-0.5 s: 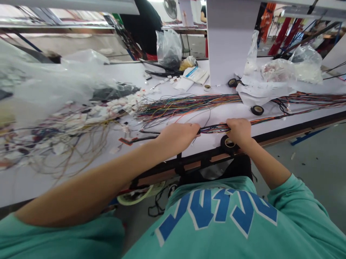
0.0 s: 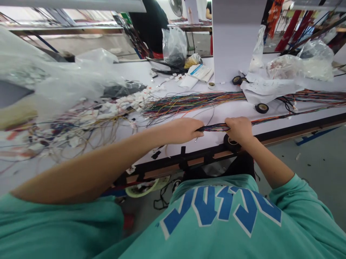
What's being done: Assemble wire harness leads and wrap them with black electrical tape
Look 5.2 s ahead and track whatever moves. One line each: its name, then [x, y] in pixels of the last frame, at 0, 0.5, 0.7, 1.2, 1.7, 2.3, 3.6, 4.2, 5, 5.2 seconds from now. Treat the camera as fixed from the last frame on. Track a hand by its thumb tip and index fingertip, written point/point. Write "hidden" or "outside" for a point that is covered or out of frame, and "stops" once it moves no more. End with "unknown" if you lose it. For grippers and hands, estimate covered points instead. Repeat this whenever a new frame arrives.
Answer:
multicolored wire harness with black-sleeved leads: [215, 127] [224, 129] [222, 128] [223, 127] [224, 127] [225, 128] [225, 128] [227, 130] [229, 135] [227, 136]
left hand: [201, 134]/[198, 135] [219, 139]/[217, 134] [218, 136]/[217, 134] [224, 129]/[216, 130] [225, 127]/[218, 131] [225, 129]/[217, 130] [220, 130]/[223, 134] [221, 135]/[227, 130] [219, 139]/[229, 136] [221, 141]/[227, 139]
right hand: [230, 127]/[226, 127] [225, 128]/[227, 128] [224, 130]/[227, 129] [229, 133]/[230, 124] [229, 131]/[227, 132] [229, 130]/[228, 128] [229, 132]/[225, 137] [232, 137]/[230, 140] [233, 135]/[232, 126] [231, 137]/[227, 134]

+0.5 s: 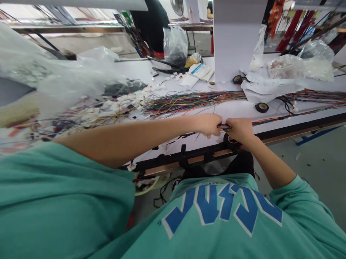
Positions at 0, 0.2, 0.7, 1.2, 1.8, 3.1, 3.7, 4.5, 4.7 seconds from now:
multicolored wire harness with black-sleeved leads: [224, 127] [223, 127] [224, 125] [224, 125] [225, 126] [225, 126] [227, 128] [229, 133] [227, 134]
left hand: [219, 137]/[217, 132] [218, 135]/[217, 132] [224, 128]/[216, 128] [225, 125]/[218, 129] [225, 127]/[218, 128] [220, 128]/[223, 133] [221, 134]/[228, 128] [220, 137]/[229, 135] [221, 139]/[228, 137]
right hand: [225, 127]/[227, 127] [224, 128]/[227, 128] [229, 131]/[230, 123] [229, 130]/[228, 130] [230, 128]/[228, 127] [229, 130]/[225, 135] [232, 135]/[230, 138] [233, 133]/[232, 124] [231, 136]/[227, 132]

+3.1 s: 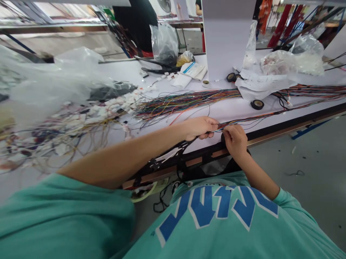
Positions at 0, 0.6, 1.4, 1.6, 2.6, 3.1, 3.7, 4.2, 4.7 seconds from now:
multicolored wire harness with black-sleeved leads: [222, 126] [224, 128] [226, 132] [224, 134] [224, 127] [233, 120] [232, 123] [228, 124] [229, 126]
left hand: [217, 128]/[220, 132] [219, 134]/[224, 128] [217, 137]/[226, 134] [218, 139]/[225, 137] [236, 137]/[222, 135] [236, 127]/[223, 128] [229, 131]/[220, 130] [230, 132]/[225, 132] [228, 130]/[220, 131]
right hand: [226, 129]/[222, 135] [229, 134]/[227, 137] [231, 132]/[229, 123] [229, 135]/[224, 132] [225, 129]/[223, 129] [245, 123]/[241, 106] [234, 117]/[236, 119] [227, 123]/[229, 123] [227, 126]/[228, 128]

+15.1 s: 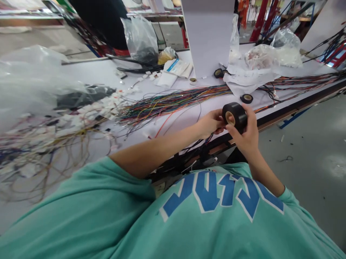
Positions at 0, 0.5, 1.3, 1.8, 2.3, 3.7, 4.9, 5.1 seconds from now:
multicolored wire harness with black-sleeved leads: [225, 125] [228, 124] [227, 128] [225, 137] [226, 129] [221, 137] [221, 136] [222, 141]
large black electrical tape roll: [235, 118] [225, 139] [226, 112] [227, 122] [228, 140] [226, 126] [216, 121] [226, 125]
left hand: [229, 126]/[228, 119] [225, 125]/[224, 123] [222, 128]/[222, 125] [224, 133]/[220, 133] [222, 132]/[221, 131] [220, 140]/[223, 135] [216, 139]/[214, 138] [218, 141]/[217, 137]
right hand: [229, 129]/[242, 107] [233, 131]/[225, 134] [237, 129]/[237, 125] [226, 123]/[233, 104] [226, 140]/[223, 134] [224, 130]/[230, 112] [220, 140]/[216, 136] [229, 140]/[239, 124]

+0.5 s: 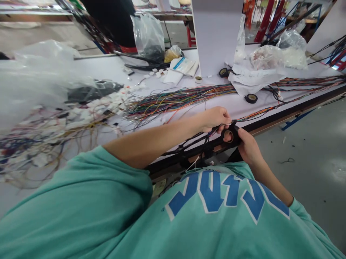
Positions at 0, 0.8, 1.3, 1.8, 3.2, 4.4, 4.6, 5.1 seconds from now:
multicolored wire harness with black-sleeved leads: [233, 122] [232, 126] [230, 134] [231, 127] [226, 135] [226, 133] [227, 139] [227, 137]
large black electrical tape roll: [230, 136] [232, 110] [233, 119] [232, 138] [233, 123] [222, 118] [231, 123] [236, 148]
left hand: [230, 123]/[229, 121] [227, 126]/[227, 122] [229, 131]/[225, 131] [227, 130]/[226, 128] [225, 137]/[228, 132] [221, 136]/[219, 135] [223, 138]/[222, 134] [224, 146]/[227, 137]
right hand: [238, 129]/[230, 132] [242, 127]/[242, 124] [232, 120]/[239, 102] [231, 137]/[228, 132] [230, 127]/[237, 110] [225, 137]/[221, 133] [234, 137]/[244, 122] [229, 160]/[238, 139]

